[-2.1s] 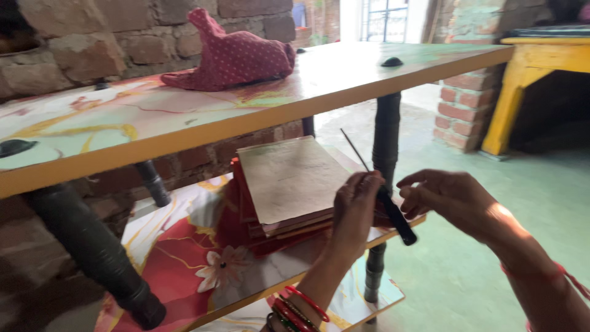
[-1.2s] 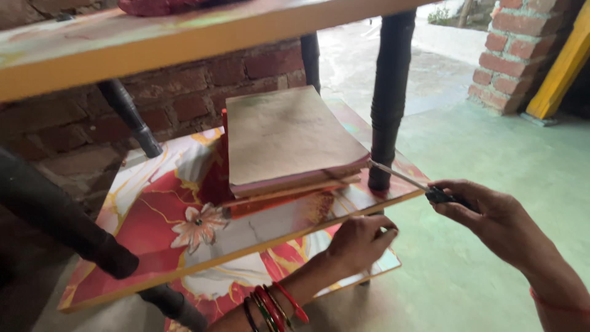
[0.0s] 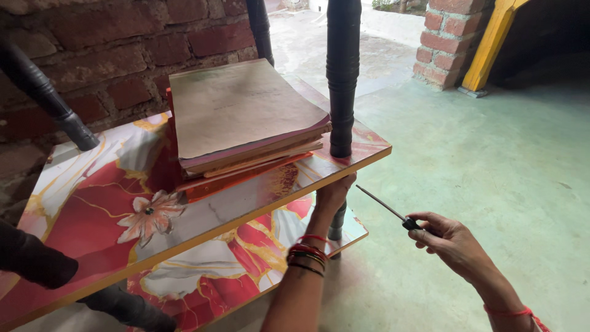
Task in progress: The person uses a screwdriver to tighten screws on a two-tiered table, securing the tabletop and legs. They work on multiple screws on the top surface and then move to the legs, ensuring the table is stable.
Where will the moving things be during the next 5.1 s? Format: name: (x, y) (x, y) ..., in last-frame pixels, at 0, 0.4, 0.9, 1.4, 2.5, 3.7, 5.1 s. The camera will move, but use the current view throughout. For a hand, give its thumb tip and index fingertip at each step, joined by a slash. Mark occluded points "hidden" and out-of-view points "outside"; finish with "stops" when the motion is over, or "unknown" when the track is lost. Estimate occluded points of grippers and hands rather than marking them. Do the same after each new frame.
black-handled screwdriver: (404, 219) (402, 216) (396, 207) (390, 207) (390, 201) (387, 209) (386, 204)
left hand: (355, 172)/(348, 180) (357, 179)/(351, 179) (340, 183)/(344, 181) (338, 186)/(343, 176) (338, 181)/(344, 181) (333, 189)/(340, 177) (355, 202)/(333, 175)
right hand: (412, 232)/(404, 221) (408, 228)/(403, 218) (400, 223)/(405, 209) (397, 223)/(399, 210) (403, 214)/(403, 198) (391, 226)/(398, 213) (390, 222)/(398, 207)

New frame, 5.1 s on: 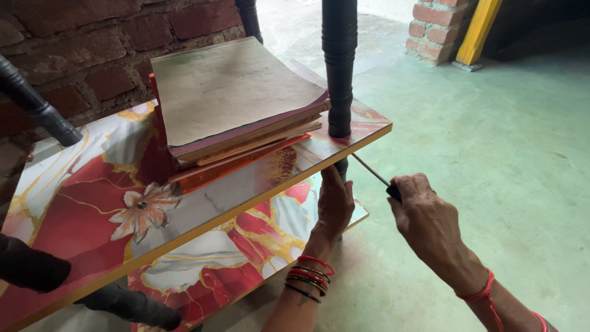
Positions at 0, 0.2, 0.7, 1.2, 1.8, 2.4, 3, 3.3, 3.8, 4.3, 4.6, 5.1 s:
black-handled screwdriver: (385, 183) (387, 183) (391, 179) (388, 181) (388, 180) (390, 179) (390, 184) (372, 182) (388, 185) (386, 185) (386, 186) (389, 183)
left hand: (352, 183)/(329, 156) (351, 186)/(329, 158) (355, 189)/(328, 157) (358, 190)/(327, 158) (359, 192)/(328, 157) (360, 192)/(329, 157) (359, 192)/(328, 157) (357, 190)/(333, 154) (354, 184)/(335, 154) (342, 186)/(331, 154) stops
right hand: (389, 201)/(397, 185) (392, 191)/(394, 184) (392, 189)/(396, 177) (388, 196)/(397, 184) (388, 195)/(395, 180) (392, 190)/(393, 174) (389, 194)/(398, 183) (375, 194)/(380, 182) (389, 196)/(393, 182) (391, 186)/(390, 182) (381, 195)/(391, 183) (388, 192)/(394, 184)

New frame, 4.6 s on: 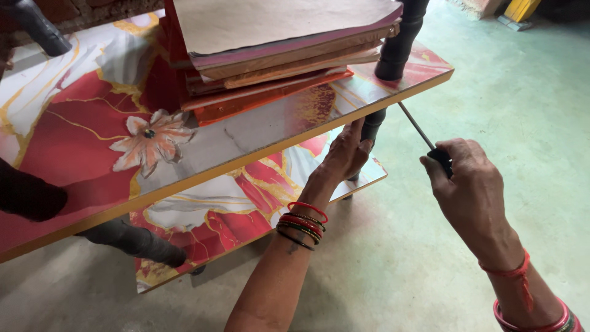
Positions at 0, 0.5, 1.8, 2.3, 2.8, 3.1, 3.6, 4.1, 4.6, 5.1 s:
black-handled screwdriver: (431, 147) (437, 144) (422, 143) (437, 156) (417, 165) (369, 179) (295, 215) (196, 232) (199, 239) (191, 261)
left hand: (368, 142)/(362, 103) (371, 142)/(364, 103) (384, 139)/(366, 104) (396, 106)/(387, 107) (383, 130)/(371, 110) (345, 177)/(341, 152) (210, 218)/(207, 212) (110, 227)/(97, 215) (143, 210)/(129, 208) (133, 216)/(124, 201)
right hand: (424, 157)/(438, 144) (433, 154)/(442, 145) (422, 146)/(413, 150) (437, 158)/(422, 163) (424, 176)/(416, 177) (380, 193)/(370, 187) (308, 229)/(294, 211) (197, 246)/(203, 231) (189, 255)/(209, 238) (183, 281)/(202, 262)

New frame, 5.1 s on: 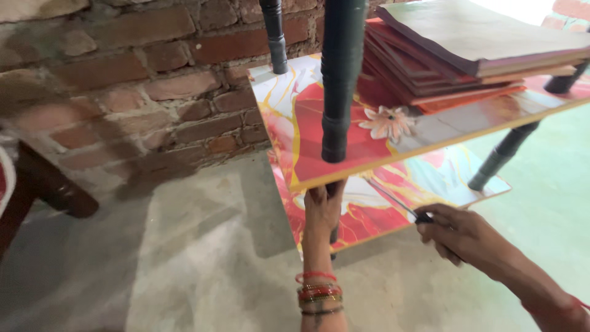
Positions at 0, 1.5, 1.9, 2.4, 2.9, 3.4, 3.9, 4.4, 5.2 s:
black-handled screwdriver: (414, 214) (398, 215) (395, 205) (399, 207) (398, 208) (395, 212) (393, 215) (389, 217) (390, 220)
left hand: (338, 186)/(338, 172) (345, 185)/(331, 165) (343, 183)/(326, 162) (344, 182)/(328, 163) (347, 175)/(335, 165) (346, 176)/(333, 165) (347, 176)/(336, 166) (346, 177)/(332, 163) (346, 175)/(333, 163)
right hand: (418, 225)/(414, 219) (403, 231)/(405, 216) (398, 220)/(408, 197) (407, 209)/(404, 209) (400, 225)/(407, 209) (400, 225)/(409, 209) (395, 231)/(406, 220) (391, 223)/(392, 230) (394, 227)/(396, 220)

